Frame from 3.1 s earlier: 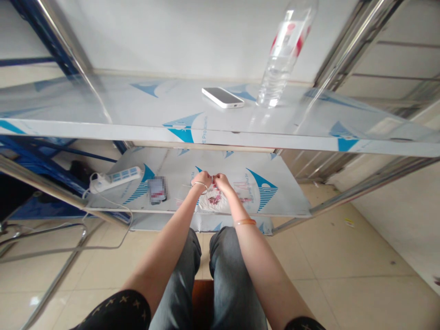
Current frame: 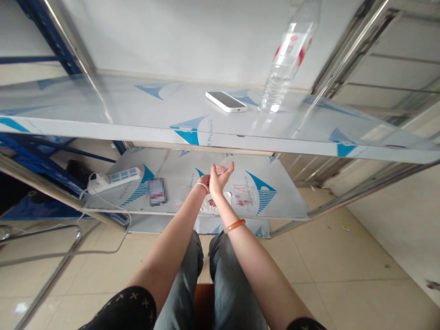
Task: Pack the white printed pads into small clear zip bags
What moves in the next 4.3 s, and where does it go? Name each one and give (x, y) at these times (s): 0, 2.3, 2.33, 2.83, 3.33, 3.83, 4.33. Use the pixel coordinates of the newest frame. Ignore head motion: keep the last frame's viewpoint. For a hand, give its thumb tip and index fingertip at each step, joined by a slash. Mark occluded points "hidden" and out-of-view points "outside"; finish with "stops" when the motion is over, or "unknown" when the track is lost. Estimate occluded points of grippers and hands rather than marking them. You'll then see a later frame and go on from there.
small clear zip bag: hidden (216, 171) (221, 170) (209, 178) (210, 188) (214, 164) (216, 164)
right hand: (211, 166)/(227, 159) (215, 170)/(214, 167) (214, 171)/(213, 168) (212, 187)/(210, 186) (217, 193)/(218, 192) (218, 171)/(220, 176) (220, 168)/(221, 172)

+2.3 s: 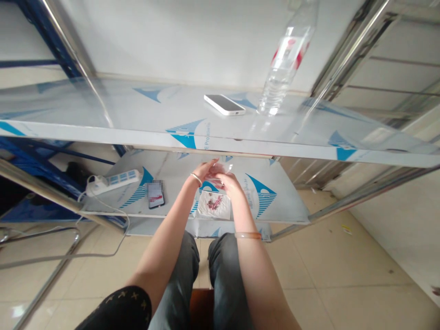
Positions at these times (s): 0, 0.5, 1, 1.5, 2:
small clear zip bag: (220, 173) (208, 181) (209, 192) (213, 167) (215, 167)
left hand: (221, 160)/(220, 166) (211, 166)/(210, 168) (210, 175)/(209, 176) (207, 169)/(203, 172) (217, 175)/(214, 177)
right hand: (213, 174)/(211, 171) (210, 190)/(208, 190) (215, 196)/(216, 195) (217, 174)/(219, 179) (219, 171)/(220, 175)

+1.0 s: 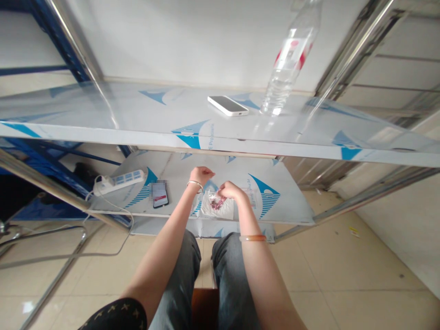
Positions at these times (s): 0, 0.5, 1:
small clear zip bag: (212, 192) (216, 167) (218, 167)
right hand: (219, 196)/(220, 195) (221, 174)/(223, 179) (222, 171)/(223, 175)

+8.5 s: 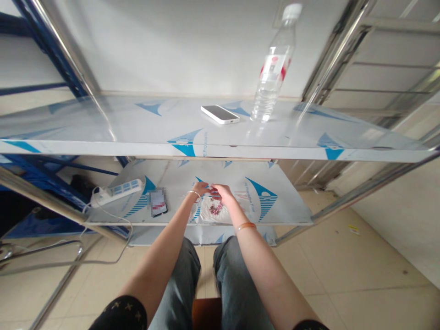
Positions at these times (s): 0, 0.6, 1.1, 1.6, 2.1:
left hand: (210, 192)/(212, 187) (209, 186)/(211, 188) (209, 187)/(208, 187) (209, 189)/(210, 189) (203, 186)/(205, 187)
right hand: (210, 184)/(208, 185) (208, 183)/(207, 187) (209, 184)/(207, 187) (211, 187)/(209, 189) (208, 189)/(207, 194)

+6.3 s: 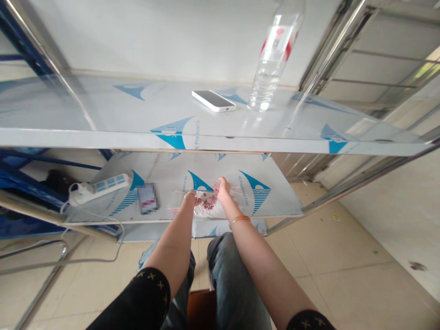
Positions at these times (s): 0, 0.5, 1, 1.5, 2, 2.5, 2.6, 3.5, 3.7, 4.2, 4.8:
small clear zip bag: (214, 192) (209, 186) (199, 183) (198, 179) (201, 176) (196, 186) (196, 185) (204, 171) (203, 173) stops
right hand: (219, 178)/(221, 179) (213, 178)/(212, 179) (201, 177)/(196, 177) (199, 184)/(198, 184) (204, 185)/(203, 185) (202, 188)/(200, 188) (202, 187)/(200, 187) (208, 180)/(208, 180) stops

